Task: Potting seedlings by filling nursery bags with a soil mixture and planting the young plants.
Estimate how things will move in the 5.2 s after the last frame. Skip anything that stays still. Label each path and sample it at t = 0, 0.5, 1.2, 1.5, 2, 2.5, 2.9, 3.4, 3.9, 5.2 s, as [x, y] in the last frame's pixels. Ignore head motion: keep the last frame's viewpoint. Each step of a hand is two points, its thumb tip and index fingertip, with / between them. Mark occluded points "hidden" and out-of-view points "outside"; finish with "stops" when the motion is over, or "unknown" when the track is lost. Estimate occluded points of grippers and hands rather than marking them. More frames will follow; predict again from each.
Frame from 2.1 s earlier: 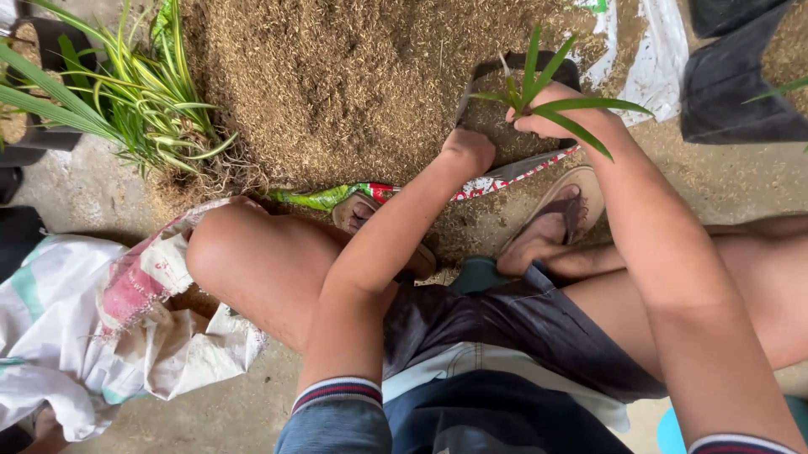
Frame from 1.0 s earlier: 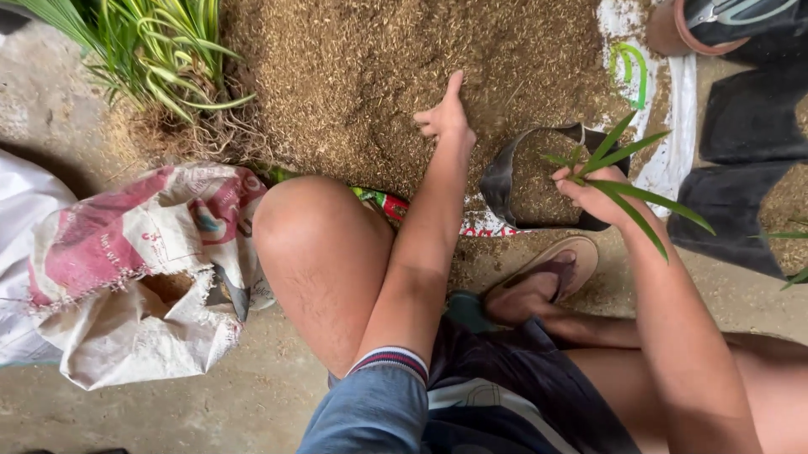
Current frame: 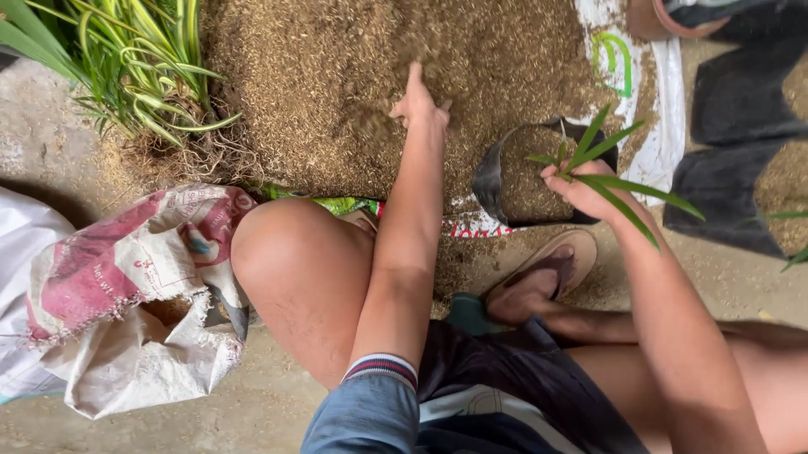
green long-leaved seedling: [571, 168] [565, 161] [563, 156] [559, 159] [560, 161] [570, 165] [572, 157] [573, 147] [569, 150] [563, 150]
left hand: [417, 59]/[390, 115] [401, 56]/[392, 82] [397, 43]/[392, 43] [322, 27]/[300, 35] [386, 93]/[365, 99] [399, 81]/[384, 76] [443, 81]/[432, 73] [548, 156]/[537, 139] [540, 152]/[496, 126] [528, 148]/[533, 143]
right hand: [549, 179]/[541, 175] [546, 173]/[541, 170] [542, 170]/[538, 181] [539, 171]/[536, 179] [539, 176]/[535, 176] [550, 184]/[543, 176] [551, 174]/[547, 173] [555, 167]/[550, 166] [553, 168]/[549, 167] [550, 167]/[559, 179]

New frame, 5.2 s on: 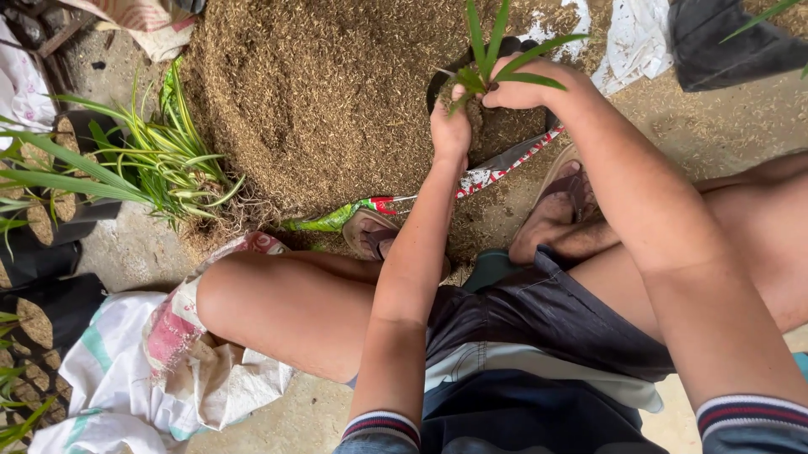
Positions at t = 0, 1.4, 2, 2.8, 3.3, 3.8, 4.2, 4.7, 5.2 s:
green long-leaved seedling: [487, 79] [486, 82] [497, 92] [491, 102] [505, 86] [500, 88] [495, 86] [489, 88] [498, 88]
left hand: [461, 93]/[469, 86] [493, 150]/[524, 126] [447, 118]/[484, 91] [329, 135]/[337, 164] [357, 87]/[346, 118] [329, 115]/[325, 125] [327, 113]/[317, 122] [404, 88]/[390, 63] [471, 115]/[463, 86]
right hand: [484, 102]/[499, 108] [488, 106]/[487, 106] [498, 114]/[494, 111] [483, 122]/[494, 124] [495, 108]/[492, 111] [494, 110]/[487, 110] [482, 114]/[501, 105] [485, 110]/[485, 105] [487, 106]/[491, 103]

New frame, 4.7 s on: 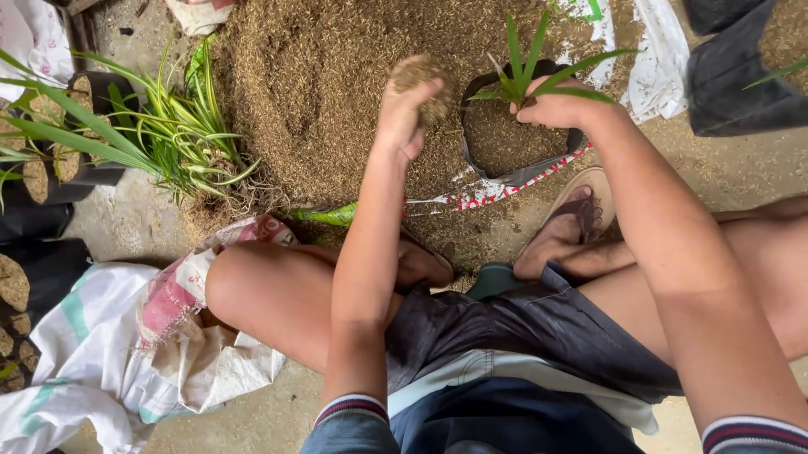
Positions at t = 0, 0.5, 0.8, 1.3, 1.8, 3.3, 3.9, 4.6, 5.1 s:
green long-leaved seedling: [521, 96] [531, 96] [531, 101] [527, 95] [522, 99] [522, 97] [522, 97] [521, 114] [517, 127]
left hand: [442, 84]/[430, 59] [498, 121]/[494, 93] [492, 118]/[492, 103] [486, 126]/[491, 113] [546, 149]/[531, 145] [495, 127]/[511, 111] [496, 138]/[506, 125] [500, 149]/[505, 139] [497, 150]/[500, 144]
right hand: [514, 117]/[513, 113] [517, 113]/[519, 112] [524, 123]/[516, 118] [522, 113]/[529, 120] [519, 117]/[533, 126] [539, 137]/[532, 128] [506, 177]/[506, 177] [532, 97]/[539, 86] [535, 144]/[547, 148]

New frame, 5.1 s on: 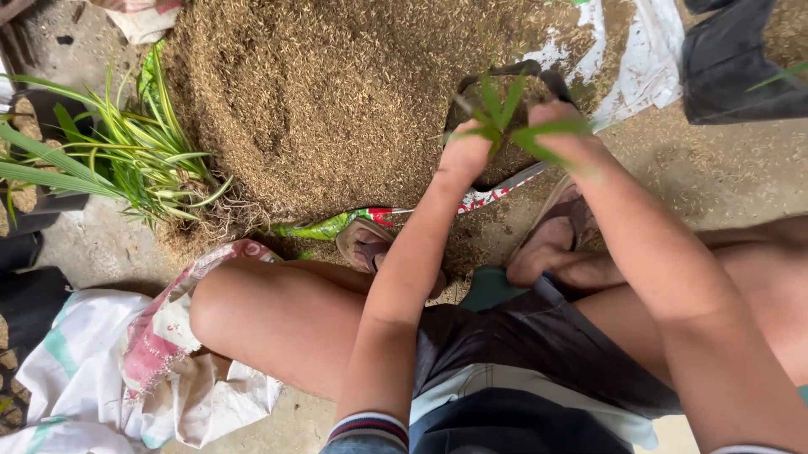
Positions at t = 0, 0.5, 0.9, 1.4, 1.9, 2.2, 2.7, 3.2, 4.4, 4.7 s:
green long-leaved seedling: [501, 129] [521, 123] [517, 115] [521, 118] [535, 122] [539, 122] [537, 122] [526, 121] [530, 125] [511, 92]
left hand: [482, 146]/[484, 140] [494, 140]/[494, 143] [469, 169]/[467, 172] [447, 164]/[440, 170] [452, 131]/[441, 138] [445, 123]/[441, 133] [445, 109]/[441, 107] [479, 75]/[481, 73] [514, 176]/[514, 181] [538, 137]/[536, 132]
right hand: [521, 142]/[533, 145] [520, 159]/[521, 152] [520, 152]/[518, 153] [468, 166]/[458, 162] [473, 154]/[469, 156] [463, 137]/[467, 131] [481, 169]/[473, 169] [524, 107]/[513, 97] [548, 115]/[586, 129] [555, 109]/[568, 123]

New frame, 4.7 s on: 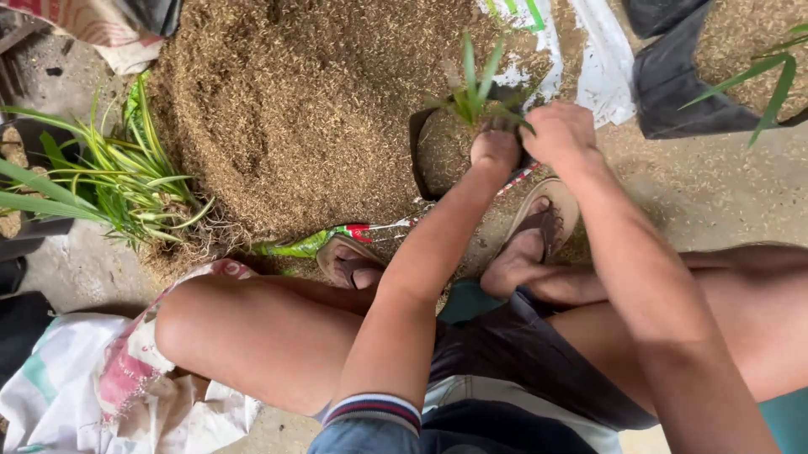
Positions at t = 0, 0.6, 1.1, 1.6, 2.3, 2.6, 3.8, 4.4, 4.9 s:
green long-leaved seedling: [476, 111] [477, 115] [477, 120] [488, 132] [475, 133] [485, 133] [479, 142] [453, 136] [442, 129]
left hand: [508, 152]/[507, 148] [495, 168]/[496, 175] [473, 201]/[472, 201] [464, 186]/[465, 191] [448, 172]/[451, 179] [453, 165]/[454, 162] [450, 147]/[464, 122] [443, 162]/[450, 155] [411, 138]/[427, 120]
right hand: [518, 126]/[532, 139] [520, 149]/[539, 165] [536, 187]/[539, 189] [533, 164]/[541, 176] [490, 162]/[490, 149] [486, 170]/[489, 149] [485, 144]/[464, 109] [470, 197]/[458, 186] [507, 167]/[503, 166]

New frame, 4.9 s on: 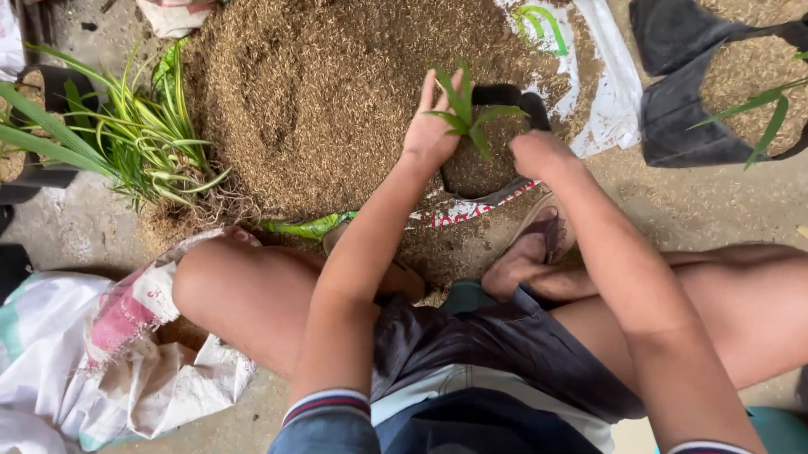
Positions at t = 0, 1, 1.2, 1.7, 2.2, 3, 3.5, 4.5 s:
green long-leaved seedling: [468, 126] [499, 127] [506, 133] [505, 121] [499, 117] [494, 120] stops
left hand: [439, 130]/[455, 116] [381, 132]/[361, 124] [377, 128]/[350, 151] [395, 131]/[376, 126] [438, 112]/[430, 103] [474, 124]/[468, 115] [468, 133]/[467, 119] [454, 142]/[465, 103]
right hand: [523, 170]/[518, 170] [484, 146]/[492, 152] [489, 151]/[485, 148] [489, 142]/[489, 141] [487, 136]/[494, 139] [492, 136]/[501, 142] [490, 130]/[508, 142] [511, 128]/[508, 139]

